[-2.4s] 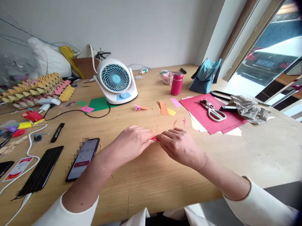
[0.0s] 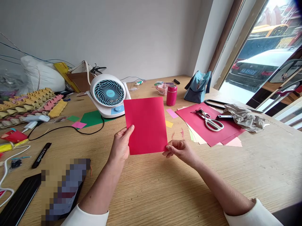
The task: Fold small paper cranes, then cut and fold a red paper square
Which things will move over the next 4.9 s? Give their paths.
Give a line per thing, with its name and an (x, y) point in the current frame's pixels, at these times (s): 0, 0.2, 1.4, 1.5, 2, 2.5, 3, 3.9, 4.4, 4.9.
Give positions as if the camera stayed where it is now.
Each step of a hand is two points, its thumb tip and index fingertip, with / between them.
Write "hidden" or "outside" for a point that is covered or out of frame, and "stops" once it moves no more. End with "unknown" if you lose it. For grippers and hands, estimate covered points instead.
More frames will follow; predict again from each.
red paper sheet: (146, 126) (147, 126) (161, 139) (160, 139) (161, 148) (157, 142) (160, 128) (131, 114) (131, 116) (132, 116)
white-handled scissors: (210, 122) (210, 122) (210, 122) (210, 122) (210, 122) (210, 122) (210, 122) (189, 126) (175, 151) (176, 149)
left hand: (136, 126)/(134, 127) (137, 126)/(136, 129) (156, 138)/(155, 137) (155, 138)/(155, 136) (157, 143)/(157, 144) (154, 138)/(153, 135) (159, 141)/(155, 133) (135, 127)/(131, 124) stops
right hand: (165, 146)/(165, 152) (165, 147)/(166, 153) (175, 136)/(173, 139) (176, 136)/(175, 141) (182, 130)/(181, 138) (174, 137)/(172, 145) (178, 131)/(171, 141) (187, 129)/(184, 130) (180, 148)/(167, 164) (179, 147)/(168, 162)

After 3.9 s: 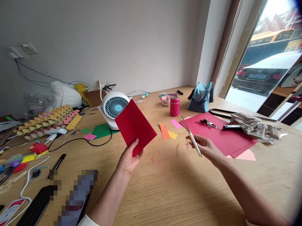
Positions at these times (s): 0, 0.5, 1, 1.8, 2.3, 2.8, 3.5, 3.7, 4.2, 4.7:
red paper sheet: (135, 126) (136, 129) (137, 129) (142, 131) (142, 131) (141, 130) (147, 133) (146, 133) (143, 135) (146, 139)
white-handled scissors: (192, 137) (177, 165) (178, 162) (178, 160) (179, 160) (179, 160) (180, 159) (179, 159) (178, 167) (178, 166)
left hand: (139, 139)/(136, 136) (139, 140)/(136, 138) (139, 140)/(137, 138) (144, 142)/(143, 140) (144, 143)/(142, 140) (143, 142)/(142, 139) (149, 145)/(147, 141) (148, 144)/(147, 141) (138, 138)/(142, 135) (141, 139)/(142, 136)
right hand: (189, 141)/(187, 141) (181, 162)/(169, 178) (180, 160)/(170, 176) (180, 158)/(170, 170) (180, 156)/(174, 170) (179, 155)/(175, 170) (181, 154)/(174, 169) (181, 154)/(175, 169) (179, 168)/(173, 179) (178, 164)/(171, 177)

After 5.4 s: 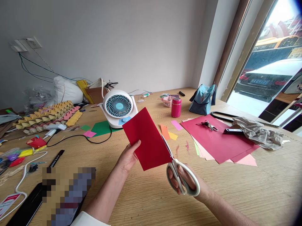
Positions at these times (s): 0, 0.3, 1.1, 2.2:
red paper sheet: (147, 139) (149, 141) (148, 140) (154, 145)
left hand: (142, 139)/(143, 135) (145, 141)/(146, 136) (144, 140)/(145, 135) (148, 143)/(149, 140)
right hand: (177, 166)/(171, 178) (179, 164)/(171, 176) (177, 163)/(167, 175) (181, 159)/(174, 175)

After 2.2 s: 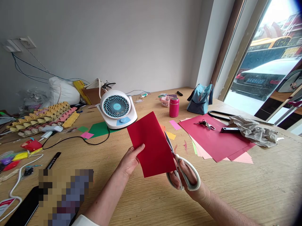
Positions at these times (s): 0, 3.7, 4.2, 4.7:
red paper sheet: (152, 145) (161, 162) (161, 167) (160, 167)
left hand: (146, 144)/(147, 140) (150, 149)/(152, 145) (153, 152)/(155, 148) (153, 152)/(154, 148)

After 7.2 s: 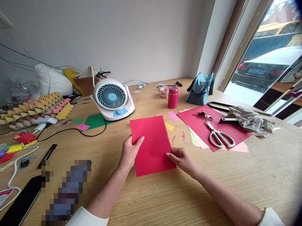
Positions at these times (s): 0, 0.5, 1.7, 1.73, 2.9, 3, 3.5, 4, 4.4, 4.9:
red paper sheet: (152, 145) (153, 141) (144, 132) (145, 132) (149, 167) (149, 166) (149, 159) (139, 174) (141, 177) (143, 180)
red paper piece: (160, 146) (169, 132) (182, 135) stops
left hand: (145, 137)/(143, 134) (146, 138)/(145, 137) (145, 138)/(143, 133) (146, 140)/(144, 135) (157, 178)/(149, 186) (156, 176)/(147, 184) (147, 169)/(140, 172) (148, 155)/(152, 154) (153, 158)/(152, 160) (150, 158)/(158, 165)
right hand: (165, 152)/(164, 160) (173, 142)/(175, 153) (192, 131)/(191, 125) (189, 134)/(188, 125) (170, 173)/(170, 173) (172, 172)/(169, 170) (171, 164)/(168, 166) (163, 169)/(162, 169) (164, 173)/(166, 170) (163, 166)/(169, 165)

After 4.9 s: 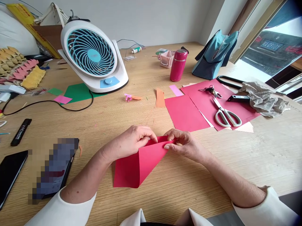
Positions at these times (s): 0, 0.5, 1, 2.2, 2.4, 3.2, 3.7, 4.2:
red paper sheet: (141, 161) (141, 161) (148, 153) (154, 153) (155, 153) (154, 153) (151, 151) (144, 153)
left hand: (149, 137)/(158, 145) (154, 140)/(151, 146) (152, 135)/(150, 141) (154, 136)/(152, 143) (154, 136)/(152, 142) (153, 136)/(150, 143) (151, 135)/(148, 142) (148, 137)/(145, 140)
right hand: (164, 147)/(170, 145) (167, 140)/(172, 140) (173, 133)/(172, 123) (182, 124)/(179, 125) (183, 124)/(180, 125) (184, 124)/(180, 125) (182, 124)/(180, 128) (174, 134)/(175, 136)

